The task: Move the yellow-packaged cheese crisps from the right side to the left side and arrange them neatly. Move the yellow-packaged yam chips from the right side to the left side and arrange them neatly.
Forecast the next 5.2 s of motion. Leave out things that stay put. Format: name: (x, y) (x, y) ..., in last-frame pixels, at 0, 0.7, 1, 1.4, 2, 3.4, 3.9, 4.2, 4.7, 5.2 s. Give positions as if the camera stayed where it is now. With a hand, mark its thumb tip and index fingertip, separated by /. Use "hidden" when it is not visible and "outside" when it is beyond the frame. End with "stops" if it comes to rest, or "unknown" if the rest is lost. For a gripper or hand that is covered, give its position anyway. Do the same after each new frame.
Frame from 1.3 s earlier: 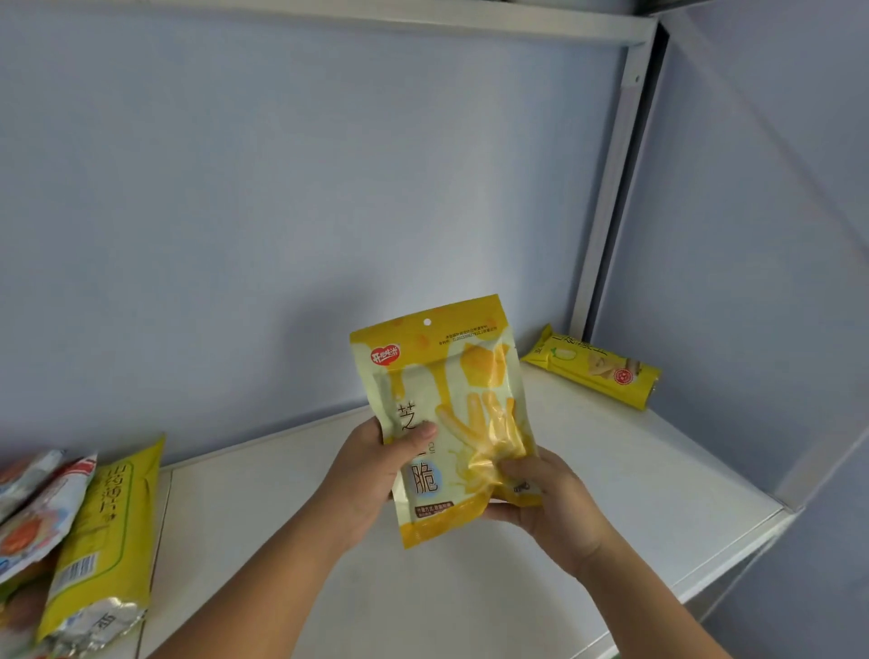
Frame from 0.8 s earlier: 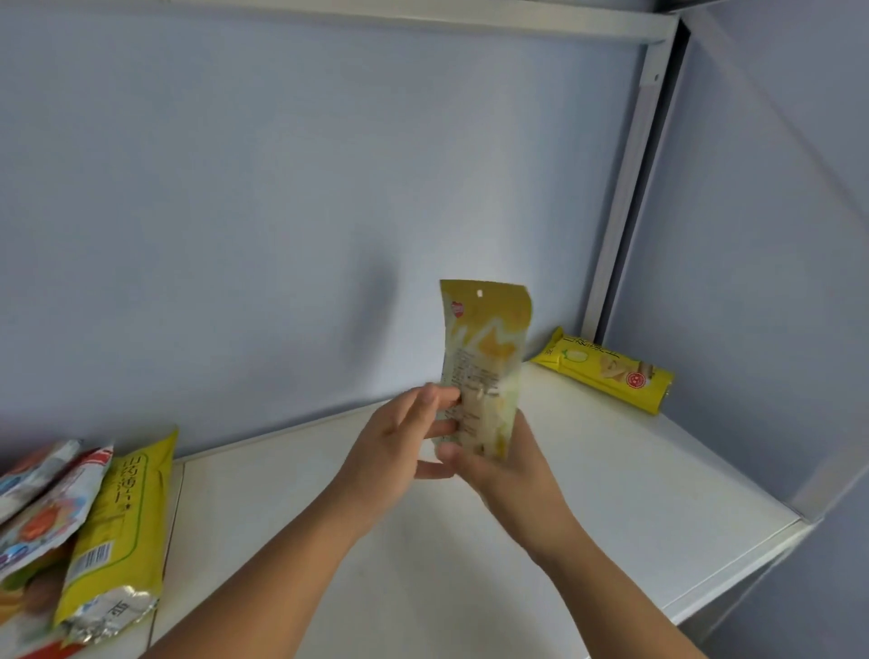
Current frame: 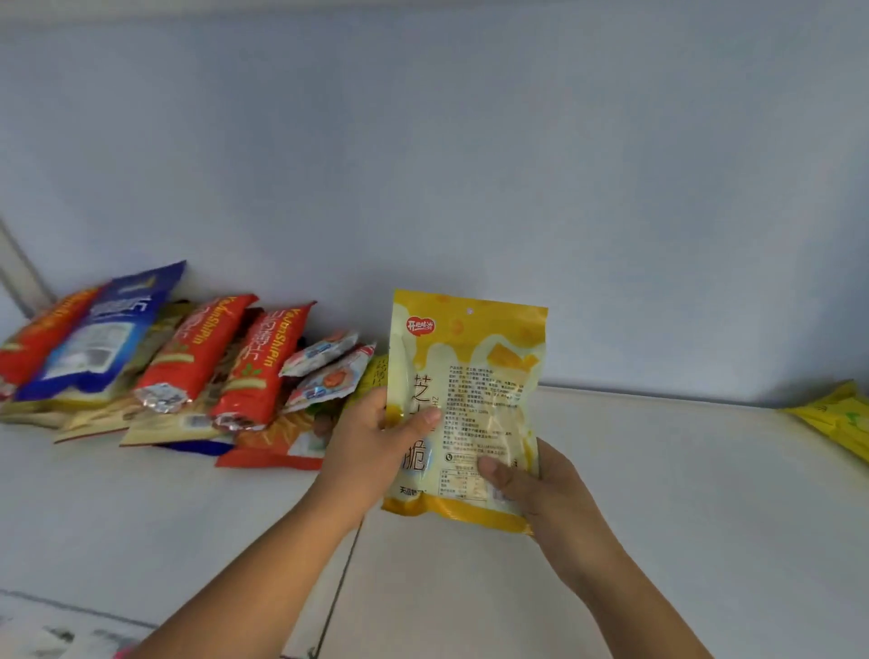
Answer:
yellow cheese crisps bag: (464, 408) (150, 382) (136, 294) (155, 311) (156, 318) stops
slim yellow yam chips packet: (842, 420) (842, 420) (842, 420) (842, 420) (842, 420) outside (739, 414) (655, 403) (615, 414) (482, 401)
left hand: (438, 413)/(436, 394) (12, 408)/(39, 400) outside outside (115, 411)/(130, 388) (692, 498)/(700, 481) (746, 426)/(736, 420) (679, 415)/(661, 401) (613, 417)/(588, 384) (479, 396)/(465, 384)
right hand: (482, 459)/(475, 431) (120, 423)/(140, 400) (115, 317)/(130, 312) (122, 327)/(189, 319) (199, 379)/(252, 345) outside (816, 472)/(732, 445) (707, 467)/(704, 456) (582, 475)/(584, 434) (471, 481)/(472, 447)

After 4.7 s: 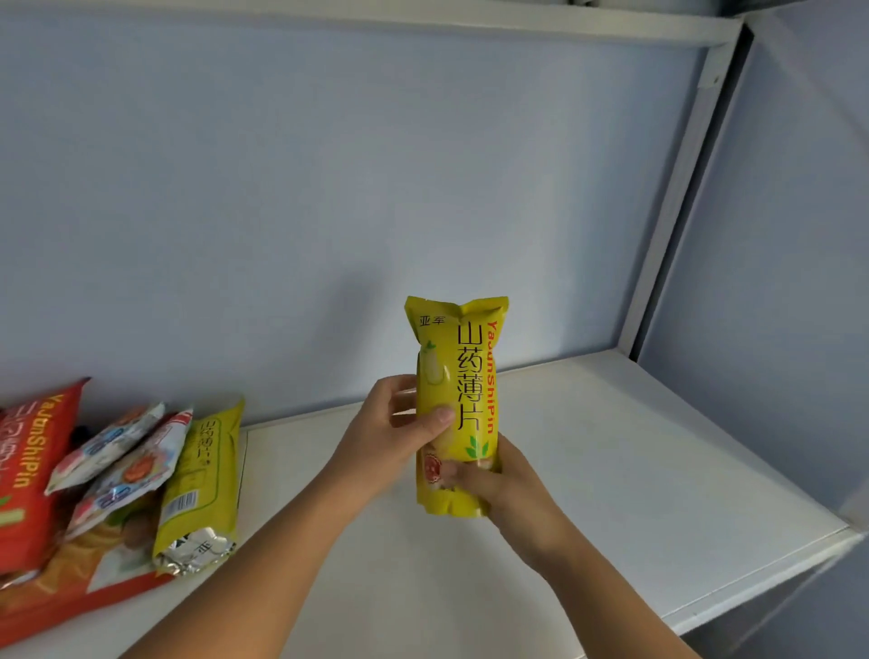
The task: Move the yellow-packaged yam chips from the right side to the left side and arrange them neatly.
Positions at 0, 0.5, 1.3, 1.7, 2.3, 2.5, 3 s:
slim yellow yam chips packet: (456, 405) (287, 450) hidden hidden hidden outside hidden
left hand: (452, 412)/(427, 386) (324, 434)/(310, 424) outside outside outside outside outside
right hand: (441, 472)/(435, 433) (337, 526)/(334, 486) outside outside outside outside outside

